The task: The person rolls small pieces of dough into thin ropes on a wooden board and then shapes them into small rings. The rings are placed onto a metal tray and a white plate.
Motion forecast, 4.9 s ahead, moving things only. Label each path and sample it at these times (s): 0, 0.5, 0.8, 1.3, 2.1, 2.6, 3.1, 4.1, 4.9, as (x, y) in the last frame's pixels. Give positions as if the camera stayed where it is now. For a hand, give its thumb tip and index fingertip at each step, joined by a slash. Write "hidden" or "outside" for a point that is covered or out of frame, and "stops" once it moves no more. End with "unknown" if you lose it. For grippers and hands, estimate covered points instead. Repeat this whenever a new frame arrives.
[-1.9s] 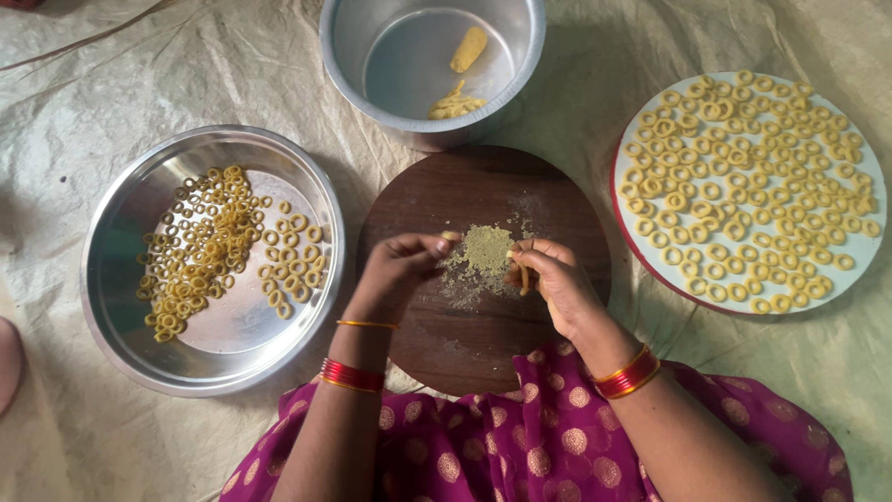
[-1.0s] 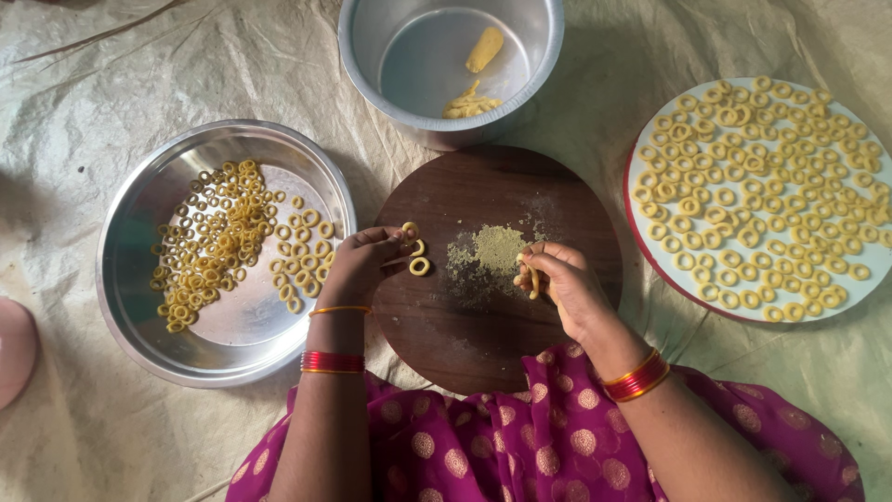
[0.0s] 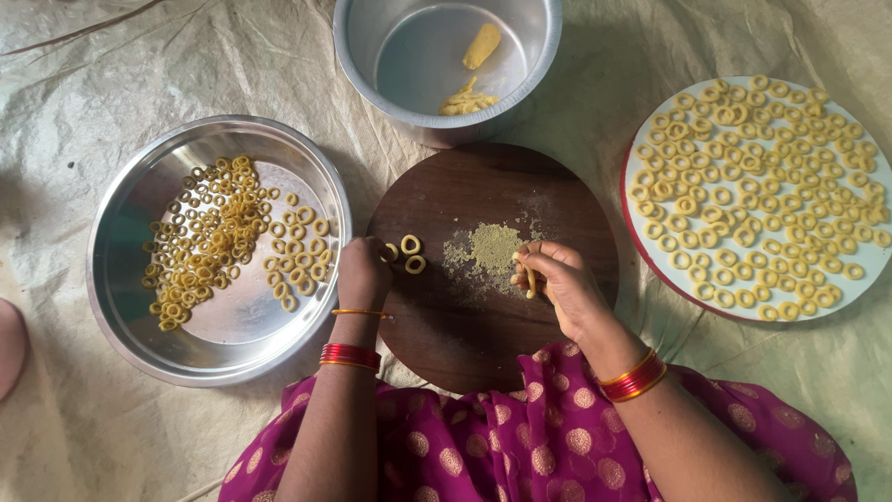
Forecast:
thin yellow dough rope: (530, 275) (509, 268) (502, 271) (499, 281) (510, 257) (513, 248) (521, 244) (522, 249) (500, 249)
left hand: (379, 256)/(387, 251) (465, 257)/(454, 239) (488, 264)/(484, 240) (491, 289)/(489, 259) (471, 257)/(483, 264) (482, 262)/(496, 261) (486, 263)/(498, 273) (495, 278)/(502, 284) (481, 256)/(483, 249)
right hand: (523, 253)/(518, 260) (530, 245)/(503, 253) (541, 232)/(499, 257) (510, 282)/(498, 267) (521, 263)/(516, 255) (528, 255)/(523, 248) (534, 253)/(529, 242) (535, 248)/(533, 234) (511, 269)/(506, 248)

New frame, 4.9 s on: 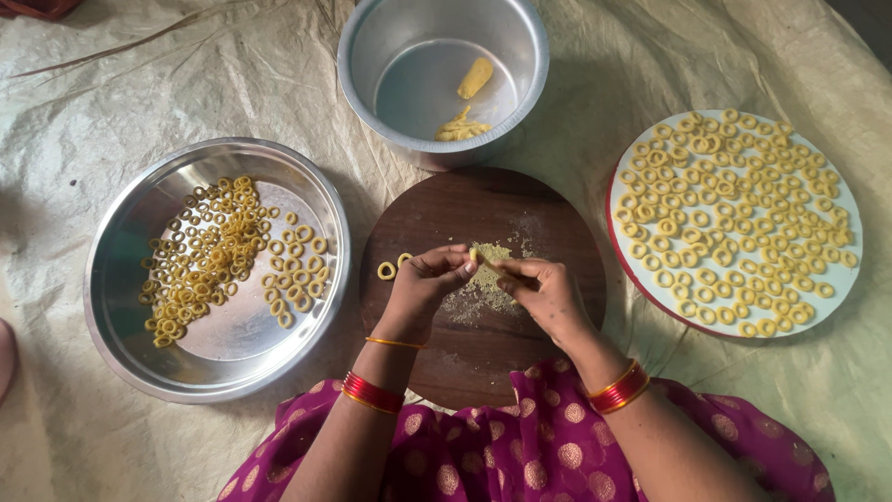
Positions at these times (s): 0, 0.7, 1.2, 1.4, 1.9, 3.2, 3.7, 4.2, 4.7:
thin yellow dough rope: (488, 262) (491, 266) (506, 286) (508, 288) (514, 277) (507, 280) (510, 287) stops
small yellow dough ring: hidden hidden hidden hidden hidden hidden (477, 265) (425, 277) (386, 285)
left hand: (469, 268)/(471, 262) (482, 271)/(478, 256) (486, 278)/(486, 264) (486, 276)/(484, 267) (481, 276)/(487, 275) (474, 271)/(487, 275) (470, 271)/(474, 271) (383, 279)/(378, 272) (369, 267)/(369, 268)
right hand: (499, 282)/(493, 261) (497, 276)/(493, 269) (502, 271)/(496, 272) (510, 267)/(501, 272) (518, 257)/(512, 260) (508, 260)/(501, 265) stops

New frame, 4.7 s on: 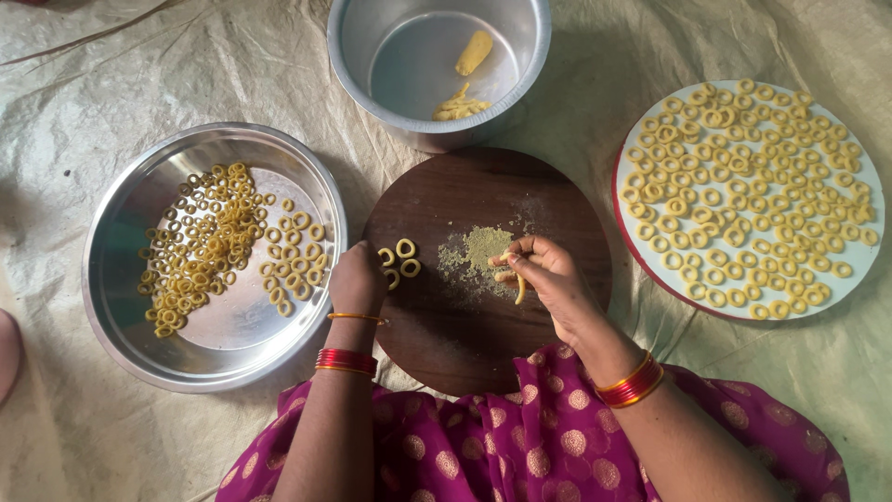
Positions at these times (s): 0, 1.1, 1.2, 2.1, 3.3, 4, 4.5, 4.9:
thin yellow dough rope: (520, 282) (496, 264) (501, 261) (516, 252) (520, 278) (545, 266) (541, 268) (549, 271)
small yellow dough ring: hidden hidden hidden hidden hidden (495, 259) (493, 260) (424, 248)
left hand: (372, 259)/(372, 260) (470, 263)/(477, 261) (475, 266)/(481, 270) (496, 278)/(505, 285) (490, 259)/(492, 248) (482, 258)/(496, 261) (478, 254)/(494, 259) (427, 249)/(419, 247)
right hand: (511, 255)/(509, 256) (508, 276)/(505, 263) (515, 268)/(510, 256) (525, 249)/(521, 235) (525, 258)/(515, 263) (551, 245)/(543, 244) (546, 249)/(540, 249) (546, 248)/(543, 251)

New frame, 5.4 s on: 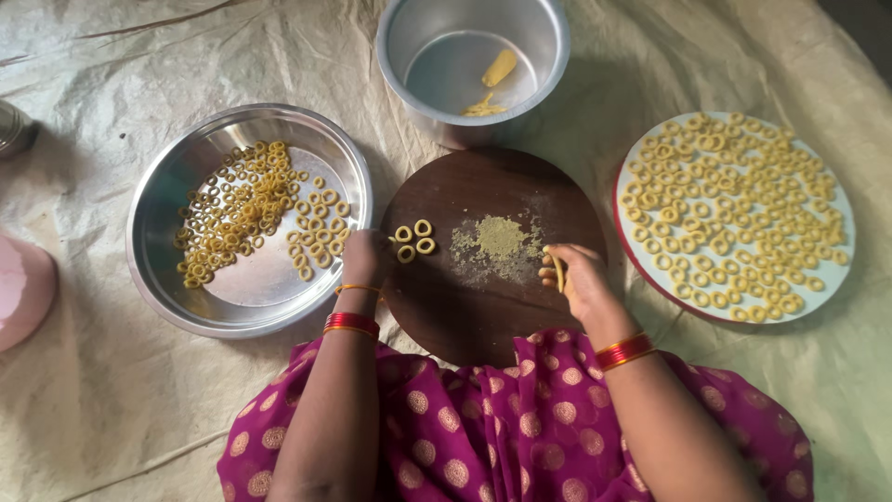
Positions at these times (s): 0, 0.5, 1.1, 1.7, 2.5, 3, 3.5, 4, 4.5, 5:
thin yellow dough rope: (559, 272) (563, 289) (566, 304) (515, 282) (514, 246) (507, 234) (510, 230) (499, 216) stops
left hand: (388, 242)/(386, 243) (382, 242)/(384, 238) (383, 240)/(385, 236) (498, 267)/(482, 252) (499, 259)/(496, 250) (499, 255)/(501, 256) (500, 249)/(503, 254) (488, 223)/(493, 226) (489, 218)/(494, 211) (495, 218)/(497, 206)
right hand: (552, 248)/(549, 252) (553, 265)/(551, 268) (558, 280)/(555, 281) (522, 291)/(511, 277) (525, 248)/(522, 240) (520, 229)/(520, 217) (520, 224)/(520, 211) (513, 227)/(511, 212) (504, 225)/(506, 211) (511, 226)/(512, 216)

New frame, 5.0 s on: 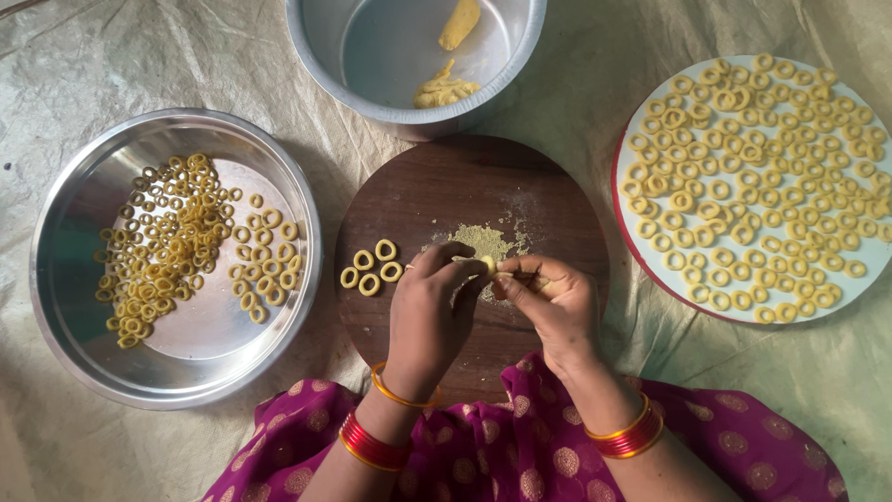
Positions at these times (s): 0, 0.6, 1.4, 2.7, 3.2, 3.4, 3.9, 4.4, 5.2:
thin yellow dough rope: (493, 271) (517, 264) (512, 264) (512, 264) (506, 269) (507, 269) (496, 274) hidden hidden
small yellow dough ring: hidden (492, 280) (495, 278) (342, 243) (369, 236) (366, 237) (363, 239) (372, 237) (372, 237)
left hand: (479, 281)/(481, 265) (490, 290)/(499, 288) (483, 284)/(491, 286) (343, 246)/(337, 245) (357, 242)/(357, 229) (354, 241)/(356, 229) (370, 241)/(364, 221) (496, 274)/(490, 268) (415, 229)/(403, 207)
right hand: (502, 281)/(501, 266) (523, 265)/(521, 256) (521, 265)/(516, 257) (520, 263)/(515, 255) (515, 269)/(510, 261) (515, 269)/(509, 261) (509, 275)/(497, 266) (505, 284)/(498, 268) (436, 200)/(425, 194)

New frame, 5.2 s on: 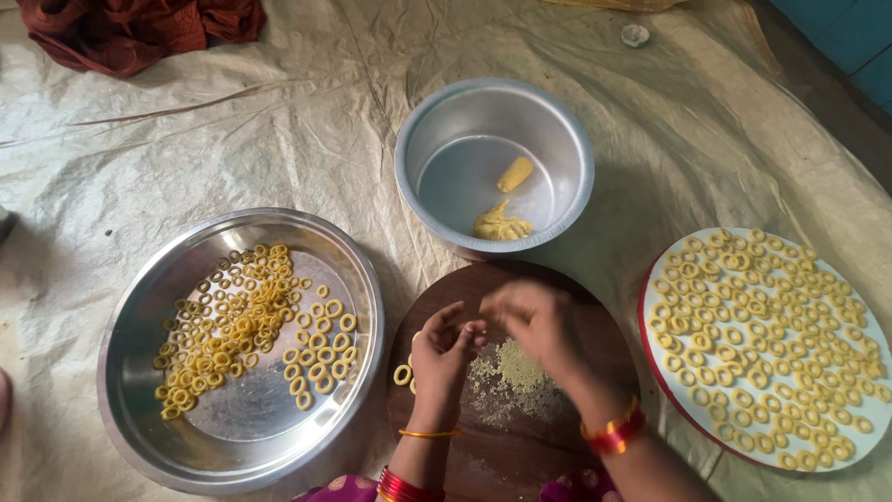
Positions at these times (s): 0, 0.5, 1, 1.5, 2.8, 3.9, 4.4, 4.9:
thick yellow dough log: (516, 173) (516, 173) (517, 177) (519, 183) (573, 391) (563, 388) (572, 396) (575, 389)
left hand: (473, 327)/(462, 306) (474, 350)/(453, 308) (469, 341)/(449, 303) (466, 322)/(448, 301) (611, 420)/(592, 325) (589, 401)/(573, 352) (586, 404)/(580, 376) (573, 379)/(566, 350)
right hand: (497, 305)/(488, 298) (503, 199)/(492, 185) (515, 190)/(496, 176) (525, 192)/(514, 165) (632, 393)/(619, 358) (623, 418)/(612, 352) (607, 421)/(598, 388) (601, 414)/(601, 382)

